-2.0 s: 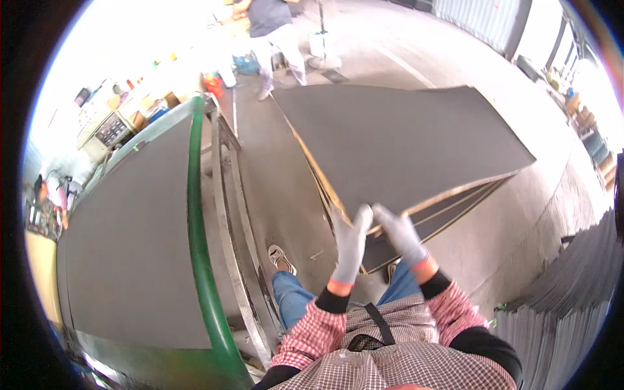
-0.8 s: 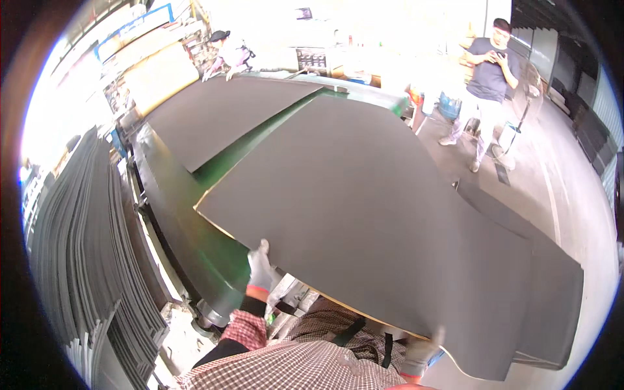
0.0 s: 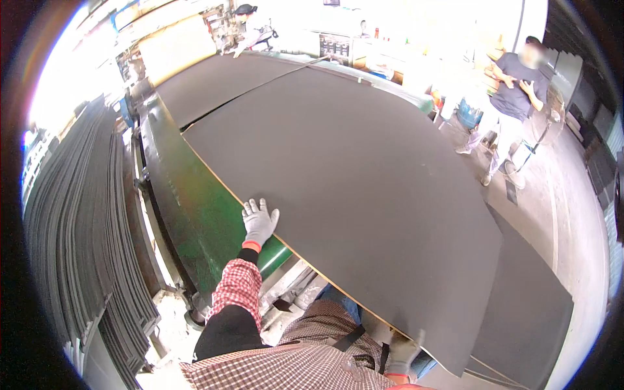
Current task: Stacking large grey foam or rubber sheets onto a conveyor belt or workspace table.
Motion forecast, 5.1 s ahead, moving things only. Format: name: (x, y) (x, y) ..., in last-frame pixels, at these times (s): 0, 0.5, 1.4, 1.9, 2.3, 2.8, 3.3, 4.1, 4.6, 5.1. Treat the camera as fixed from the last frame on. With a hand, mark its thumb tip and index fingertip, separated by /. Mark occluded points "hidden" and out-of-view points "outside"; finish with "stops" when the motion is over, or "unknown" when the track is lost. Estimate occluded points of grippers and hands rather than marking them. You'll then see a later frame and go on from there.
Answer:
large grey foam sheet: (341, 180) (355, 183) (329, 188) (303, 153) (222, 90) stops
large grey foam sheet: (522, 302) (522, 302) (522, 302) (491, 280) (517, 250) (506, 272) (419, 268) (358, 199) (373, 195) (394, 216)
left hand: (275, 210)/(259, 198) (281, 200)/(267, 189) (266, 200)/(252, 189) (285, 216)/(278, 199) (403, 304)/(400, 286) (429, 220)/(432, 176) (284, 255)/(281, 245) (314, 226)/(296, 208) (281, 195)/(269, 180) (267, 204)/(259, 180)
right hand: (416, 328)/(412, 319) (407, 331)/(404, 333) (414, 325)/(412, 322) (414, 326)/(411, 325) (477, 299)/(471, 298) (498, 370)/(499, 357) (417, 334)/(416, 326) (376, 307)/(372, 305) (414, 331)/(410, 326) (361, 329)/(361, 326)

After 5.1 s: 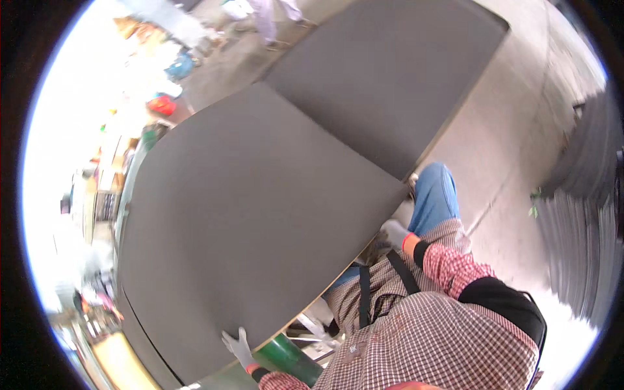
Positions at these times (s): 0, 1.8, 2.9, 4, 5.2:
large grey foam sheet: (239, 224) (144, 369) (144, 369) (144, 369) hidden
large grey foam sheet: (390, 78) (215, 239) (204, 287) (189, 286) (212, 236)
large grey foam sheet: hidden (446, 2) (446, 2) (446, 2) (377, 100)
left hand: (236, 341)/(217, 345) (166, 386)/(154, 363) (240, 369)/(244, 365) (234, 323)/(226, 329) (234, 321)/(218, 322)
right hand: (369, 247)/(365, 245) (468, 120)/(445, 116) (415, 205)/(402, 193) (323, 270)/(325, 273) (400, 185)/(399, 182)

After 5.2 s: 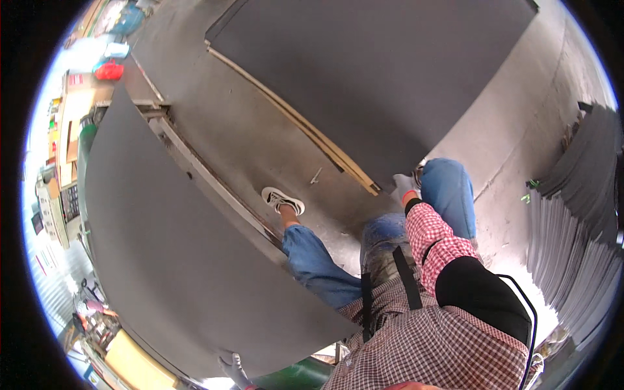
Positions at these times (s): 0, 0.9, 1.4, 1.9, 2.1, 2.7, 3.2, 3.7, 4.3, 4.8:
large grey foam sheet: (175, 253) outside outside outside outside outside outside hidden hidden hidden
large grey foam sheet: (375, 73) (568, 182) outside outside outside outside (201, 332) (190, 277) (170, 267) outside
large grey foam sheet: hidden (568, 205) (568, 205) (568, 205) (568, 205) (568, 205) (568, 205) (568, 205) (346, 85) (335, 26)
left hand: (236, 352)/(218, 352) outside/(332, 389) outside (256, 384)/(254, 378) (233, 382)/(236, 376) (235, 359)/(229, 370) (225, 344)/(203, 352) (220, 368)/(203, 369) (229, 373)/(209, 369) (290, 328)/(274, 321)
right hand: (389, 174)/(387, 170) (465, 286)/(420, 285) (475, 255)/(459, 234) (407, 296)/(390, 285) (481, 246)/(441, 227) (328, 317)/(322, 305) (356, 258)/(343, 257) (388, 203)/(360, 209) (362, 172)/(363, 176) (388, 94)/(380, 100)

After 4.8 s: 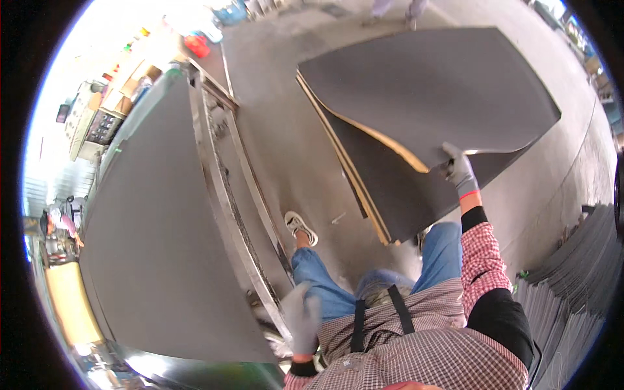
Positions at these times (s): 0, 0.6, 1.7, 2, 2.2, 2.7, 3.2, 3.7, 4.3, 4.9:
large grey foam sheet: (434, 93) (320, 389) outside outside (191, 388) (201, 389) (318, 348) (234, 217) (176, 202) (101, 269)
large grey foam sheet: (400, 190) (400, 190) (400, 190) (400, 190) (400, 190) (400, 190) (400, 190) (400, 190) (404, 147) (424, 147)
left hand: (315, 298)/(305, 286) (190, 364)/(177, 352) (218, 340)/(209, 347) (242, 324)/(222, 329) (218, 322)/(202, 325) (257, 306)/(229, 304) (217, 315)/(198, 308) (217, 318)/(192, 307) (247, 329)/(237, 321) (336, 306)/(336, 301)
right hand: (450, 151)/(443, 154) (533, 214)/(521, 195) (467, 255)/(452, 250) (413, 283)/(409, 274) (450, 260)/(434, 246) (403, 288)/(393, 290) (386, 283)/(385, 289) (386, 252)/(382, 251) (411, 227)/(405, 232) (415, 220)/(413, 225)

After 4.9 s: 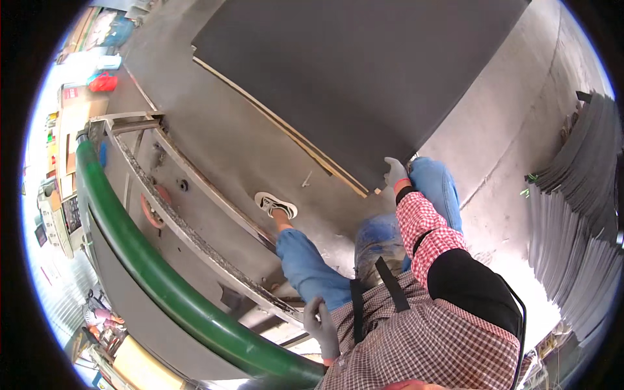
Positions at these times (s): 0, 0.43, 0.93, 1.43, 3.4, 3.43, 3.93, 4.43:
large grey foam sheet: (361, 73) (374, 41) outside outside outside outside outside (151, 316)
large grey foam sheet: hidden hidden (416, 298) (416, 298) (416, 298) (416, 298) (416, 298) (377, 68)
left hand: (320, 305)/(319, 299) (375, 194)/(364, 187) outside (353, 155)/(342, 148) (224, 348)/(223, 351) (229, 350)/(229, 353) (236, 339)/(237, 350) (270, 297)/(253, 295)
right hand: (385, 157)/(385, 161) (389, 145)/(382, 143) (509, 35)/(459, 23) (394, 64)/(398, 72) (259, 371)/(264, 365) (266, 372)/(269, 365) (281, 353)/(273, 343) (410, 165)/(409, 166)

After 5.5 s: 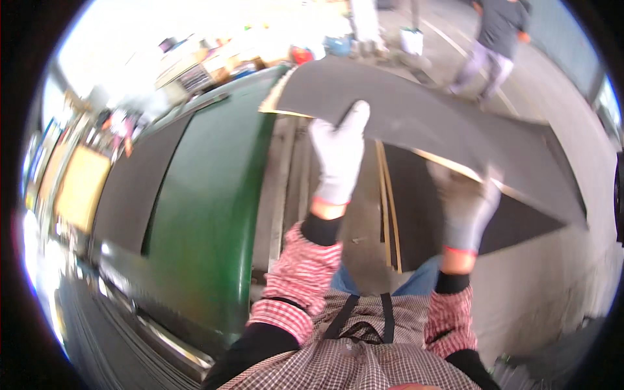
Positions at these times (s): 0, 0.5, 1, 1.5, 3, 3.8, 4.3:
large grey foam sheet: (429, 127) (173, 287) (116, 282) (134, 231) (108, 240) stops
large grey foam sheet: (419, 214) (419, 214) (419, 214) (419, 214) (482, 133) (289, 199) (234, 222)
left hand: (356, 114)/(349, 106) (219, 290)/(221, 287) (178, 277)/(177, 278) (213, 249)/(199, 246) (416, 241)/(402, 220) (247, 284)/(240, 285) (225, 267)/(232, 269)
right hand: (489, 174)/(473, 158) (413, 267)/(410, 258) (417, 238)/(403, 230) (300, 285)/(298, 283) (492, 175)/(488, 174) (396, 284)/(394, 276) (469, 261)/(463, 252)

